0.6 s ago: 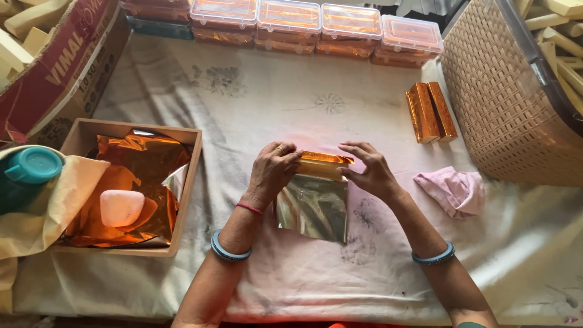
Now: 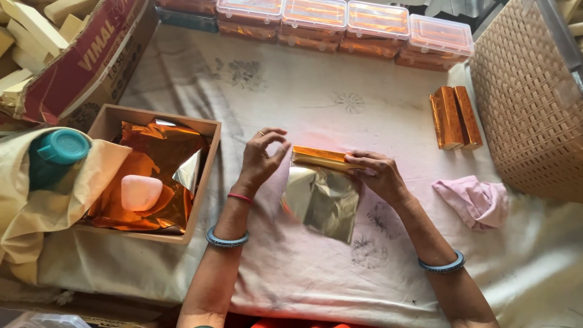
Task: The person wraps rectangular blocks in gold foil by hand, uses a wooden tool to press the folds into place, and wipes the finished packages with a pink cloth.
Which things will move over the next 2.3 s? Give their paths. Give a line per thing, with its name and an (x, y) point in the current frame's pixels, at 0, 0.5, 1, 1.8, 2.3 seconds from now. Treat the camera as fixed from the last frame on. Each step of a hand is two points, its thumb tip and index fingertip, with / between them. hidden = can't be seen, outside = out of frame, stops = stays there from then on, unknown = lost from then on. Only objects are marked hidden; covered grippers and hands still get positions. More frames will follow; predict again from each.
left hand: (290, 146)/(288, 144) (313, 168)/(316, 157) (306, 163)/(314, 154) (307, 170)/(311, 159) (336, 208)/(337, 190)
right hand: (350, 172)/(346, 157) (349, 174)/(346, 156) (351, 149)/(349, 143) (337, 163)/(337, 154) (340, 168)/(336, 155)

